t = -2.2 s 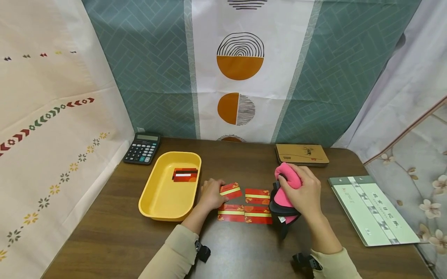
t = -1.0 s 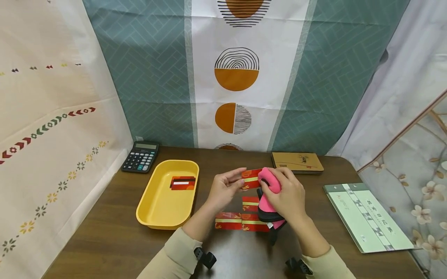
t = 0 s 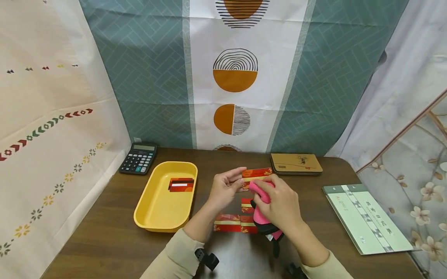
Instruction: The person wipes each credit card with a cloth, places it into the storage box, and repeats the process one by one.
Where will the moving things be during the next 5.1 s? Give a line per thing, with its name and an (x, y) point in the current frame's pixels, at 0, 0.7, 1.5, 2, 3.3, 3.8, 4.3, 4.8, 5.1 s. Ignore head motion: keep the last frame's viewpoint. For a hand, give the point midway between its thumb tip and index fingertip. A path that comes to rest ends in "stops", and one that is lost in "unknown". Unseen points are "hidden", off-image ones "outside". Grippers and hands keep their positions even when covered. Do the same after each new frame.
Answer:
pink and black cloth: (263, 208) (262, 200) (267, 204) (257, 204) (277, 200) (274, 201) (262, 203) (263, 201) (254, 203)
red credit card with gold stripe: (257, 178) (253, 183) (253, 183) (247, 183) (241, 178) (238, 178) (241, 180) stops
left hand: (244, 175) (246, 179) (241, 178) (246, 183) (228, 179) (225, 177) (228, 176) (233, 178) (242, 180)
right hand: (252, 188) (254, 179) (261, 183) (250, 182) (272, 177) (267, 178) (254, 181) (256, 177) (246, 180)

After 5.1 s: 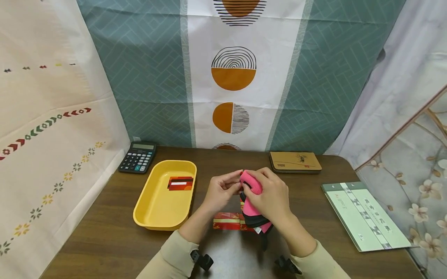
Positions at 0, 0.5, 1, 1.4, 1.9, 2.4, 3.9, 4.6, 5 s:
pink and black cloth: (252, 201) (253, 203) (267, 199) (259, 193) (256, 196) (255, 199) (276, 197) stops
red credit card with gold stripe: (242, 178) (249, 173) (247, 173) (248, 174) (246, 176) hidden (178, 158) (181, 181) (179, 183)
left hand: (240, 178) (239, 176) (232, 173) (240, 174) (241, 175) (245, 176) (165, 158) (169, 178) (168, 178)
right hand: (245, 179) (241, 185) (257, 178) (250, 173) (249, 174) (250, 175) (271, 173) stops

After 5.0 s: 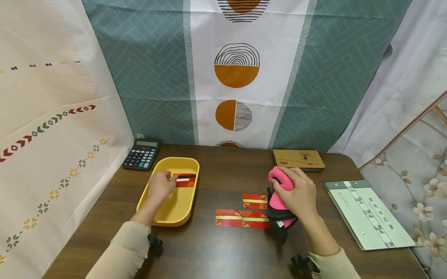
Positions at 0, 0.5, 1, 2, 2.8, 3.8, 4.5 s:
pink and black cloth: (279, 198) (282, 200) (280, 201) (283, 201) (285, 202) (275, 193) (263, 193)
red credit card with gold stripe: (255, 201) (255, 201) (255, 201) (245, 195) (244, 197) (253, 173) (256, 173)
left hand: (171, 175) (207, 174) (238, 191) (241, 194) (239, 196) (242, 167) (251, 171)
right hand: (274, 175) (276, 178) (274, 179) (277, 179) (278, 181) (269, 169) (253, 172)

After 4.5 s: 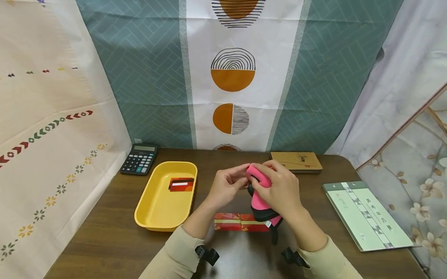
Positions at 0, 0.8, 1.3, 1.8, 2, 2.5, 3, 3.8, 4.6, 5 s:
pink and black cloth: (261, 195) (273, 200) (257, 200) (261, 199) (263, 198) (263, 196) (269, 195) (276, 196) (266, 195) (252, 199)
red credit card with gold stripe: (251, 174) (252, 177) (252, 176) (251, 176) (252, 175) (251, 180) (247, 178) (241, 172) (245, 174) (253, 169)
left hand: (248, 173) (239, 174) (247, 178) (243, 175) (242, 174) (244, 179) (234, 175) (227, 173) (232, 171) (241, 174)
right hand: (250, 174) (266, 178) (252, 177) (256, 175) (258, 174) (258, 172) (266, 170) (273, 170) (260, 171) (247, 175)

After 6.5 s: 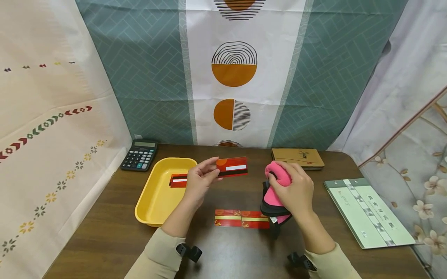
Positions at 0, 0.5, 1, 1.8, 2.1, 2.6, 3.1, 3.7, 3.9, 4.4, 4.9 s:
pink and black cloth: (275, 193) (277, 195) (274, 196) (273, 196) (274, 197) (276, 197) (278, 199) stops
red credit card with gold stripe: (232, 167) (204, 163) (179, 165) (181, 177) (180, 179) (179, 183) stops
left hand: (218, 164) (190, 158) (166, 162) (170, 174) (169, 171) (188, 164) (216, 178) (228, 201) (225, 206) (223, 213) (221, 213)
right hand: (272, 169) (274, 171) (270, 172) (269, 174) (270, 174) (272, 174) (275, 175) stops

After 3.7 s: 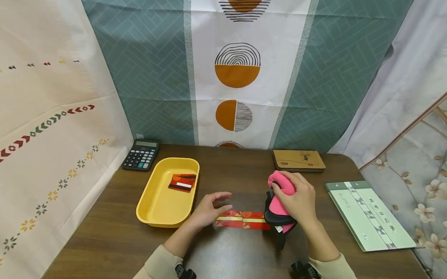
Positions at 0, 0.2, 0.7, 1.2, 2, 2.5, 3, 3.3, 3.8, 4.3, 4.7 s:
pink and black cloth: (279, 201) (278, 202) (280, 203) (281, 203) (280, 204) (279, 203) (279, 204) (277, 202) (266, 202) (255, 201) (256, 200)
red credit card with gold stripe: (229, 219) (229, 219) (229, 219) (229, 215) (228, 213) (228, 215) (228, 213) (234, 199) (244, 183) (253, 176) (262, 169)
left hand: (230, 202) (226, 207) (224, 214) (222, 213) (222, 214) (224, 214) (224, 208) (226, 194) (235, 179) (246, 177) (247, 176)
right hand: (275, 179) (274, 179) (275, 180) (277, 180) (275, 181) (273, 181) (273, 181) (271, 180) (259, 180) (251, 177) (251, 176)

